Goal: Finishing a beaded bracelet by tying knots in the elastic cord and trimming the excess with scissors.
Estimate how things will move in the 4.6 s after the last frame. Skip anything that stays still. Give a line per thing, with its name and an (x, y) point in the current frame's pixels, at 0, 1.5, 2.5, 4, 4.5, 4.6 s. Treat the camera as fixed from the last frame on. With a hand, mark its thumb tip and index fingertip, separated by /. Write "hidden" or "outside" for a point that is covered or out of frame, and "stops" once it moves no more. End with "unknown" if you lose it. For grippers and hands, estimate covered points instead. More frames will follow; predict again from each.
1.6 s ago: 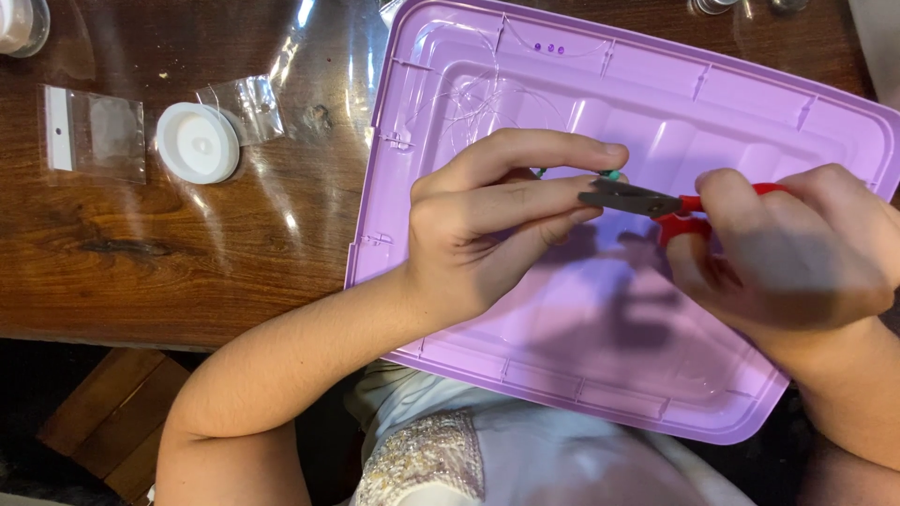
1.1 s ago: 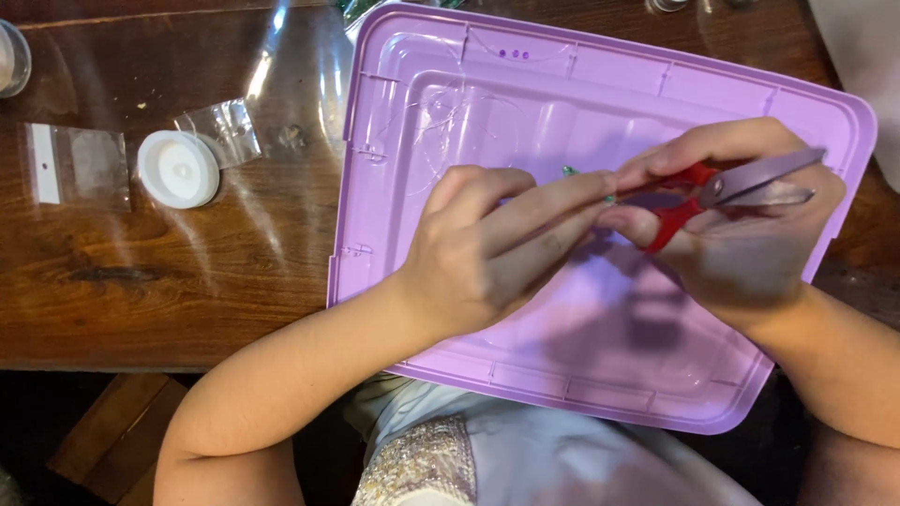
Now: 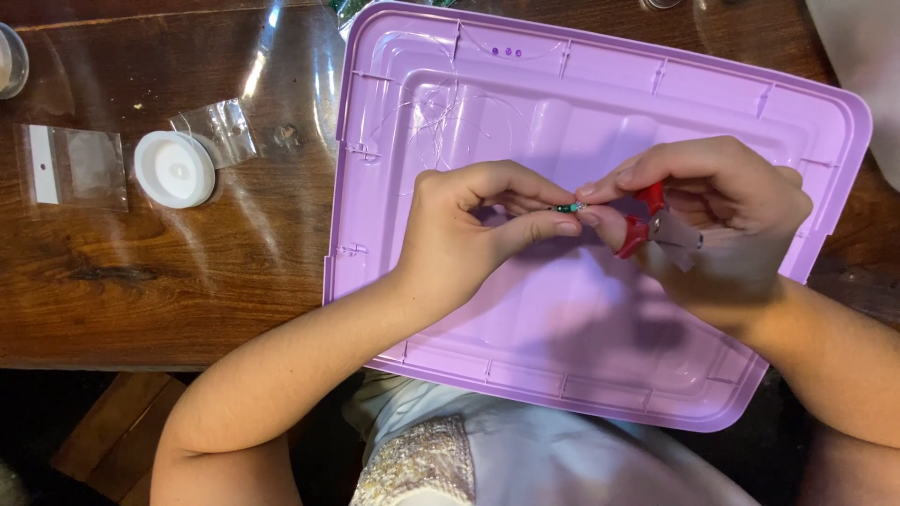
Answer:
red-handled scissors: (655, 225) (701, 218) (649, 205) (639, 201) (646, 201) (666, 206)
green beaded bracelet: (570, 208) (571, 228) (549, 204) stops
left hand: (575, 229)/(565, 206) (583, 245)/(583, 225) (549, 208)/(560, 197) (541, 208)/(548, 199) (541, 206)/(548, 197) (544, 205)/(553, 191)
right hand: (585, 220)/(631, 183) (604, 227)/(638, 190) (640, 230)/(677, 157) (653, 218)/(692, 159) (652, 217)/(688, 157) (664, 223)/(714, 173)

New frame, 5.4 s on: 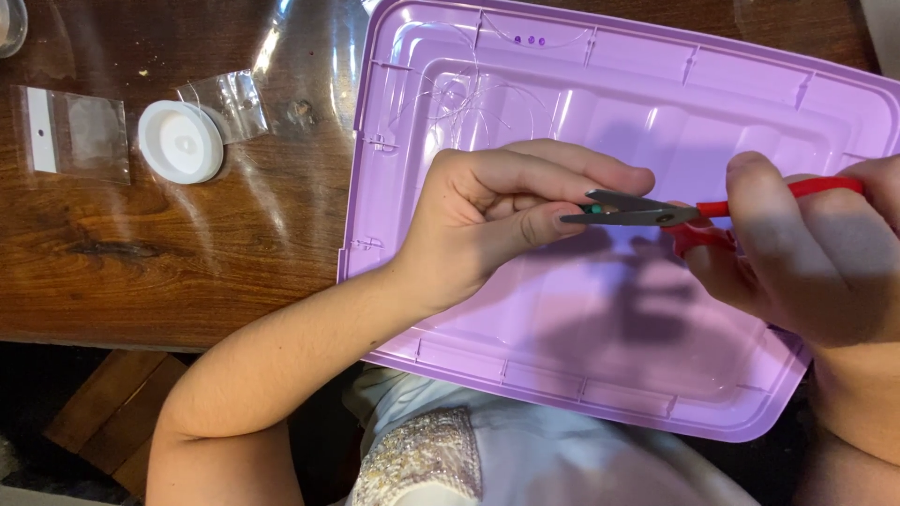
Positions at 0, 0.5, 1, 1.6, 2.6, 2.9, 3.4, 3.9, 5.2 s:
red-handled scissors: (682, 215) (680, 213) (679, 213) (765, 257) (736, 203) (732, 196) (733, 184) (693, 219) (713, 203)
green beaded bracelet: (598, 209) (598, 206) (594, 206) (614, 197) (625, 223) (627, 222) (625, 221) (624, 213) (596, 213)
left hand: (581, 216)/(602, 203) (578, 215)/(594, 200) (575, 224)/(583, 209) (592, 207)/(610, 191) (609, 234)/(613, 212) (603, 223)/(612, 220) (601, 218)/(612, 222) (604, 225)/(611, 221) (583, 211)/(600, 202)
right hand: (677, 238)/(747, 164) (677, 235)/(744, 163) (675, 233)/(742, 168) (681, 224)/(767, 186) (640, 209)/(691, 176) (636, 210)/(688, 175) (638, 208)/(685, 172) (627, 220)/(676, 177) (671, 222)/(720, 138)

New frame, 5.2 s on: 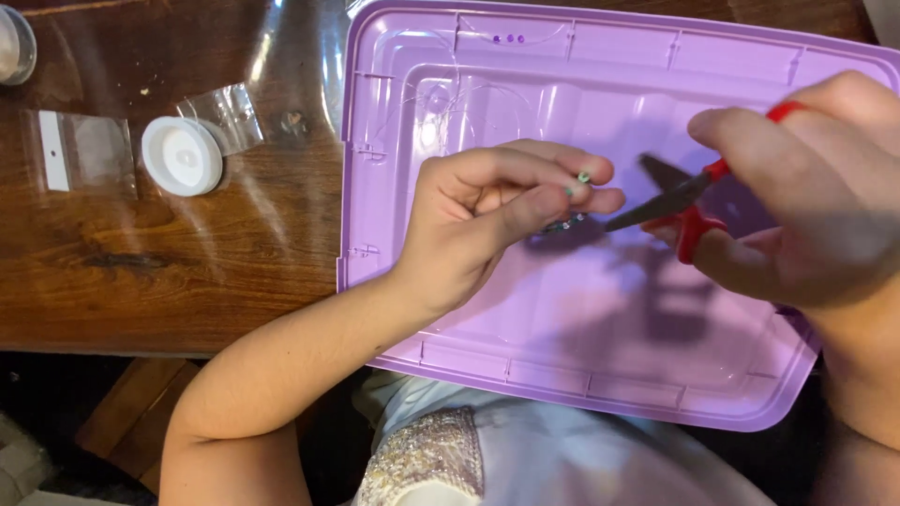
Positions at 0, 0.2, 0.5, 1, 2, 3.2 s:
red-handled scissors: (696, 190) (669, 188) (657, 193) (657, 192) (659, 188) (684, 168)
green beaded bracelet: (571, 204) (571, 188) (567, 190) (541, 122) (538, 118) (528, 127)
left hand: (559, 203)/(574, 194) (557, 195)/(569, 184) (557, 188)/(571, 178) (544, 189)/(567, 183) (538, 183)/(566, 178) (504, 121)/(512, 147)
right hand: (655, 210)/(700, 123) (658, 205)/(696, 136) (655, 211)/(692, 135) (672, 217)/(697, 135) (676, 219)/(706, 140) (718, 203)/(706, 126)

